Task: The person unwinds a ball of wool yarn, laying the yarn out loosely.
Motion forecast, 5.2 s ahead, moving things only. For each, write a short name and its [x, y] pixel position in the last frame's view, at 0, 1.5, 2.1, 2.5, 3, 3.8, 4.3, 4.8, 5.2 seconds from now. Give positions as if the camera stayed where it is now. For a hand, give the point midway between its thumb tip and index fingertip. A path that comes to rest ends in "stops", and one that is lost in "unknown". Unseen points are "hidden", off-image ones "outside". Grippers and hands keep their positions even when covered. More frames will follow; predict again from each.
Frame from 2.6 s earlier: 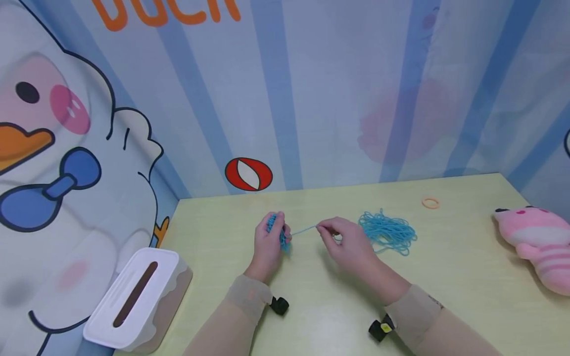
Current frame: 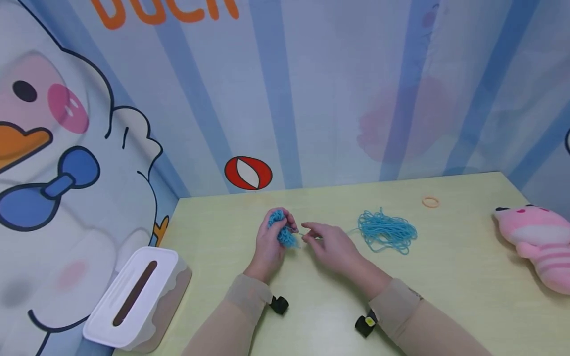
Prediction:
right hand: [301, 227] [401, 208] [384, 211] [311, 222] [312, 227] [378, 207] [404, 201] [397, 219] [368, 210]

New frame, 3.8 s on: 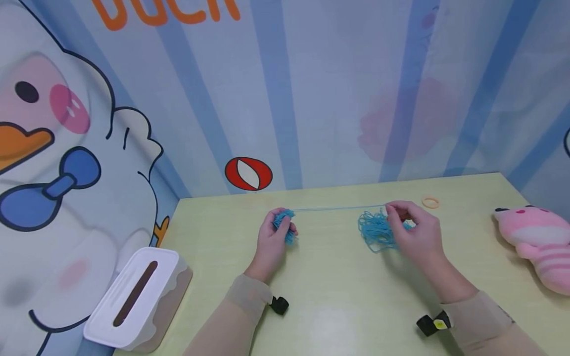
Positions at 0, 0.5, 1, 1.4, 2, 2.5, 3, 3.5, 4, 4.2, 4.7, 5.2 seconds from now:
right hand: [378, 207] [404, 202] [397, 220] [368, 211] [304, 225] [322, 223] [364, 213] [397, 212] [395, 215] [396, 212] [318, 224] [310, 225]

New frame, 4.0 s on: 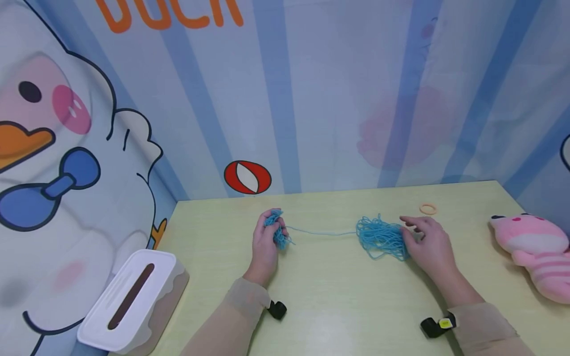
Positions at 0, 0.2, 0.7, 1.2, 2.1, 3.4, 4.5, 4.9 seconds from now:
left hand: [279, 212] [281, 212] [290, 215] [291, 212] [290, 214] [285, 217] stops
right hand: [393, 221] [394, 217] [316, 228] [308, 230] [364, 214] [370, 221] [357, 218] [391, 222]

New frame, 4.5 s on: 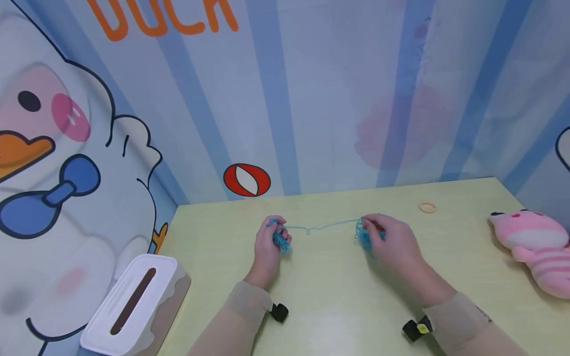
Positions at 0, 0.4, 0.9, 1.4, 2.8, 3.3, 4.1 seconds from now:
left hand: [280, 220] [282, 218] [285, 218] [287, 213] [294, 219] [288, 219] [284, 214]
right hand: [357, 218] [391, 221] [389, 218] [304, 234] [348, 224] [369, 221] [396, 225]

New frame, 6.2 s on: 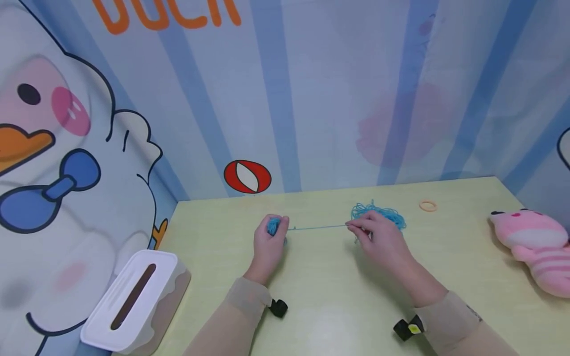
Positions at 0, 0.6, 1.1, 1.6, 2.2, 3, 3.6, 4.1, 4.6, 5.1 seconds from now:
right hand: [342, 224] [389, 224] [387, 226] [308, 229] [324, 228] [378, 219] [389, 232] [311, 238] [304, 244] [343, 226]

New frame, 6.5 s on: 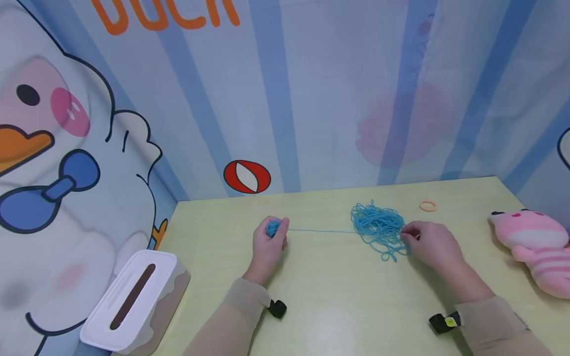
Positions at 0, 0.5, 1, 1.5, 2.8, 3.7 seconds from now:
small ball of blue yarn: [273, 228] [282, 232] [286, 234] [287, 234] [284, 227] [281, 228]
left hand: [287, 220] [289, 218] [295, 219] [301, 223] [289, 217] [288, 217]
right hand: [391, 231] [353, 221] [304, 227] [311, 221] [334, 231] [359, 227]

